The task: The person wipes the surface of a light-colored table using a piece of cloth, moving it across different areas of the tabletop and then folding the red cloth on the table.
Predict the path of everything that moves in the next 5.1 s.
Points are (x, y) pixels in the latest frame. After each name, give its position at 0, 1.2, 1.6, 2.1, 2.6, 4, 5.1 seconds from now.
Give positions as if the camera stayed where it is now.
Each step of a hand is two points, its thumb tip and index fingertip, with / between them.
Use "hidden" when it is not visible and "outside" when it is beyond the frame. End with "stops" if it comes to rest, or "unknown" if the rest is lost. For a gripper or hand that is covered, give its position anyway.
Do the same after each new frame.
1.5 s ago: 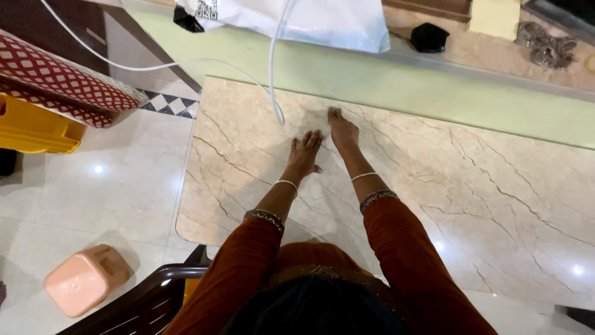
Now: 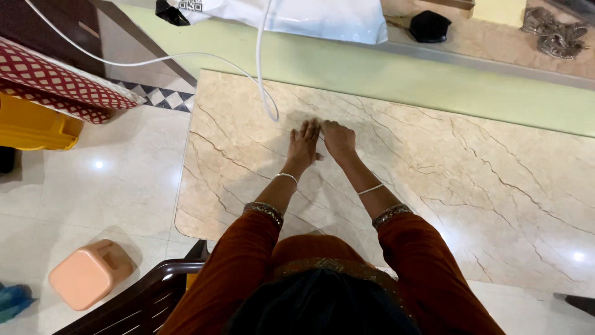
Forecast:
small olive-brown wiping cloth: (323, 128) (322, 148) (321, 155) (325, 157) (325, 156) (323, 164) (318, 168)
left hand: (321, 159)/(318, 124) (313, 167)/(311, 139) (313, 168)/(312, 140) (310, 168)/(312, 140) (314, 171)/(311, 142) (312, 180)/(310, 147) (312, 183)/(312, 150)
right hand: (326, 129)/(328, 129) (327, 159)/(326, 157) (324, 165)/(324, 159) (326, 161)/(325, 161) (328, 161)/(324, 157) (323, 170)/(321, 165) (322, 173)/(323, 176)

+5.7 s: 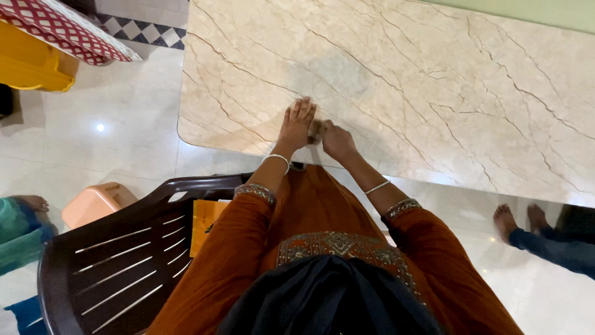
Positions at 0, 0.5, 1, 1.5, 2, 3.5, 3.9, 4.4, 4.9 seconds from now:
small olive-brown wiping cloth: (319, 128) (316, 142) (320, 140) (318, 147) (319, 137) (330, 0) outside outside outside
left hand: (314, 142)/(313, 104) (309, 134)/(317, 105) (308, 153)/(315, 115) (310, 155)/(316, 117) (310, 152)/(315, 117) (323, 64)/(322, 14) stops
right hand: (325, 135)/(323, 127) (325, 150)/(325, 144) (329, 146)/(321, 143) (322, 153)/(327, 148) (322, 145)/(315, 137) (329, 18)/outside (335, 2)/outside (331, 7)/(332, 10) (325, 3)/outside

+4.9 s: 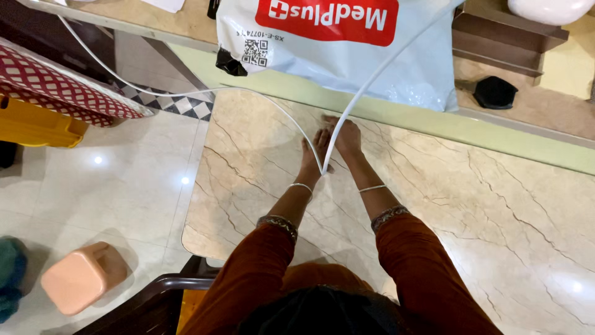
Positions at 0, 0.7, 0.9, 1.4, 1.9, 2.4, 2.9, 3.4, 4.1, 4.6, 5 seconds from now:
small olive-brown wiping cloth: (329, 120) (320, 113) (318, 115) (344, 117) (291, 103) (367, 125) (304, 104) (305, 107) (308, 110) (381, 129) (332, 118)
left hand: (331, 172)/(330, 133) (312, 145)/(311, 128) (316, 163)/(309, 131) (309, 148)/(308, 129) (315, 166)/(309, 130) (314, 164)/(307, 128) (316, 163)/(301, 125) (316, 162)/(299, 128) (318, 164)/(301, 127) (316, 165)/(300, 131) (310, 172)/(304, 133)
right hand: (334, 128)/(328, 120) (326, 120)/(322, 114) (323, 120)/(320, 116) (343, 120)/(343, 119) (292, 107)/(291, 106) (370, 127)/(367, 123) (305, 110)/(303, 105) (254, 92)/(258, 94) (314, 117)/(306, 109) (387, 134)/(378, 129) (335, 127)/(328, 119)

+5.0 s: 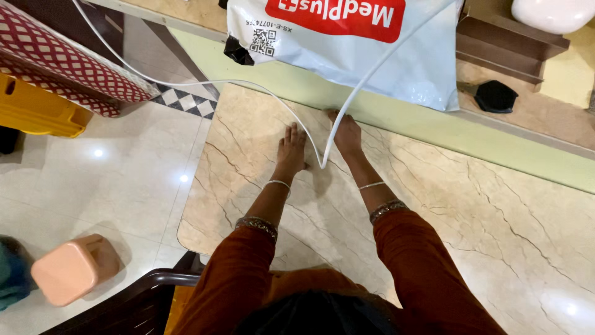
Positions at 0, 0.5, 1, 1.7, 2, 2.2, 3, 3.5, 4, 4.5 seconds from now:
small olive-brown wiping cloth: (332, 114) (325, 129) (324, 132) (314, 156) (312, 159) (314, 164) (311, 172) (310, 182) (305, 201) (313, 195)
left hand: (308, 167)/(303, 128) (307, 165)/(306, 132) (307, 170)/(308, 135) (306, 173)/(309, 141) (305, 180)/(309, 148) (305, 185)/(306, 152) (300, 196)/(303, 160) (297, 194)/(300, 164) (293, 199)/(305, 167) (294, 202)/(305, 173)
right hand: (335, 123)/(328, 114) (332, 136)/(325, 129) (330, 140)/(324, 134) (323, 162)/(316, 155) (320, 164)/(313, 158) (319, 169)/(314, 164) (313, 177)/(311, 175) (314, 193)/(310, 188) (310, 208)/(307, 202) (315, 205)/(312, 201)

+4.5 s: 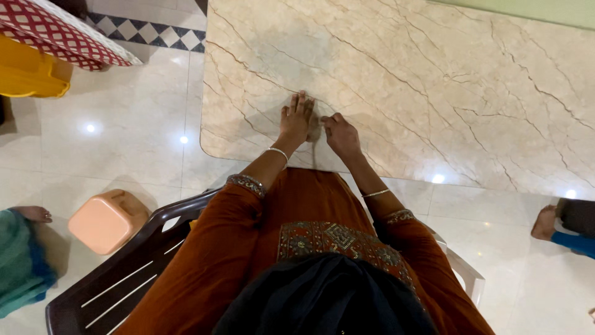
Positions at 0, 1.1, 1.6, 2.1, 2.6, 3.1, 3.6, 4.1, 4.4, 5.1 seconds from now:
small olive-brown wiping cloth: (323, 121) (323, 138) (319, 152) (321, 150) (367, 155) (366, 152) (340, 133) (330, 148) (322, 127) (314, 107)
left hand: (304, 134)/(310, 100) (304, 130)/(312, 106) (305, 133)/(314, 103) (306, 136)/(314, 103) (310, 146)/(312, 103) (308, 147)/(311, 105) (309, 147)/(311, 106) (304, 135)/(315, 102) (302, 140)/(311, 107) (298, 127)/(305, 92)
right hand: (327, 131)/(323, 127) (323, 147)/(324, 140) (326, 158)/(324, 155) (329, 157)/(325, 153) (373, 155)/(367, 153) (370, 150)/(366, 147) (344, 139)/(341, 138) (339, 151)/(333, 144) (330, 129)/(325, 123) (319, 121)/(314, 115)

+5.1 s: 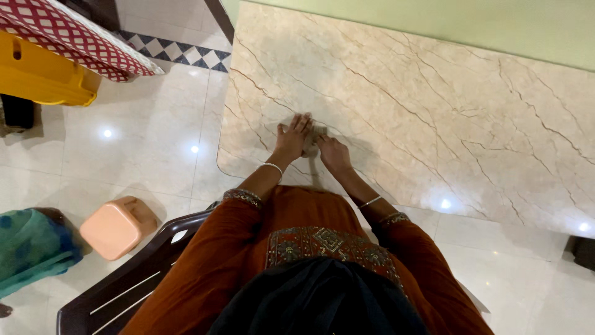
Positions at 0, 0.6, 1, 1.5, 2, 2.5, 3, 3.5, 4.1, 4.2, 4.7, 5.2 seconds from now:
small olive-brown wiping cloth: (320, 133) (324, 106) (323, 104) (329, 68) (323, 52) (321, 57) (316, 83) (322, 104) (322, 123) (323, 120) (323, 128) (320, 140)
left hand: (303, 151)/(312, 119) (304, 144)/(311, 109) (306, 136)/(312, 104) (306, 117)/(310, 79) (305, 114)/(309, 73) (304, 114)/(308, 72) (306, 112)/(310, 71) (308, 122)/(310, 84) (311, 128)/(312, 91) (311, 130)/(311, 93) (310, 135)/(310, 101) (311, 134)/(309, 100)
right hand: (324, 147)/(319, 141) (327, 119)/(321, 117) (325, 114)/(322, 113) (332, 78)/(327, 76) (327, 63)/(320, 59) (323, 60)/(323, 61) (328, 89)/(318, 83) (334, 108)/(323, 103) (332, 124)/(324, 122) (336, 123)/(325, 117) (335, 131)/(325, 126) (331, 140)/(322, 136)

